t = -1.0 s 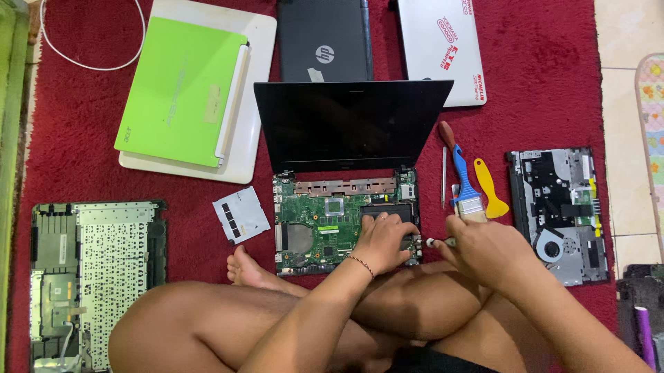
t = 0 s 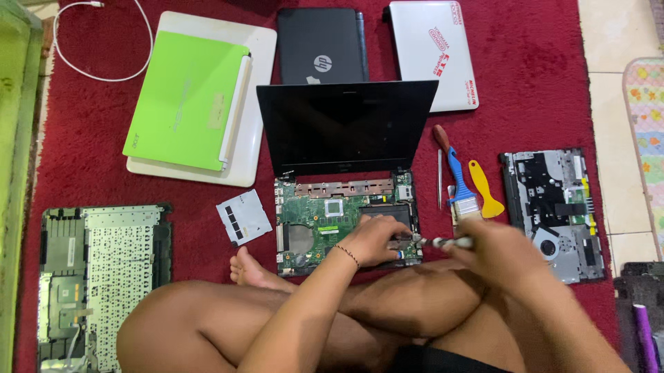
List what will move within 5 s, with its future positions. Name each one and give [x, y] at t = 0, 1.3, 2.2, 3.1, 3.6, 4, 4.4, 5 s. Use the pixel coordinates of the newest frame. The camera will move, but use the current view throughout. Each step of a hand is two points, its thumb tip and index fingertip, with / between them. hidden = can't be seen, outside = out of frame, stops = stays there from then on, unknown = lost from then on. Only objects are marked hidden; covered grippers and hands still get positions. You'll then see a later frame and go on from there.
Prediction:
black and silver precision screwdriver: [444, 242] [435, 205] stops
small white ribbon cable with blue tip: [399, 253] [355, 255] [356, 254] [362, 254] [361, 256] [361, 255] [356, 256] [353, 254]
left hand: [396, 257]/[406, 235] [338, 249]/[335, 247] [344, 247]/[342, 249] [351, 249]/[343, 256] [343, 242]/[341, 243] [349, 253]/[342, 246] [344, 253]/[342, 245] [340, 248]/[338, 246]
right hand: [452, 248]/[458, 242] [364, 268]/[363, 252] [365, 265]/[364, 254] [364, 261]/[367, 253] [363, 262]/[363, 257] [365, 260]/[363, 252] [359, 262]/[361, 254] [351, 262]/[357, 250]

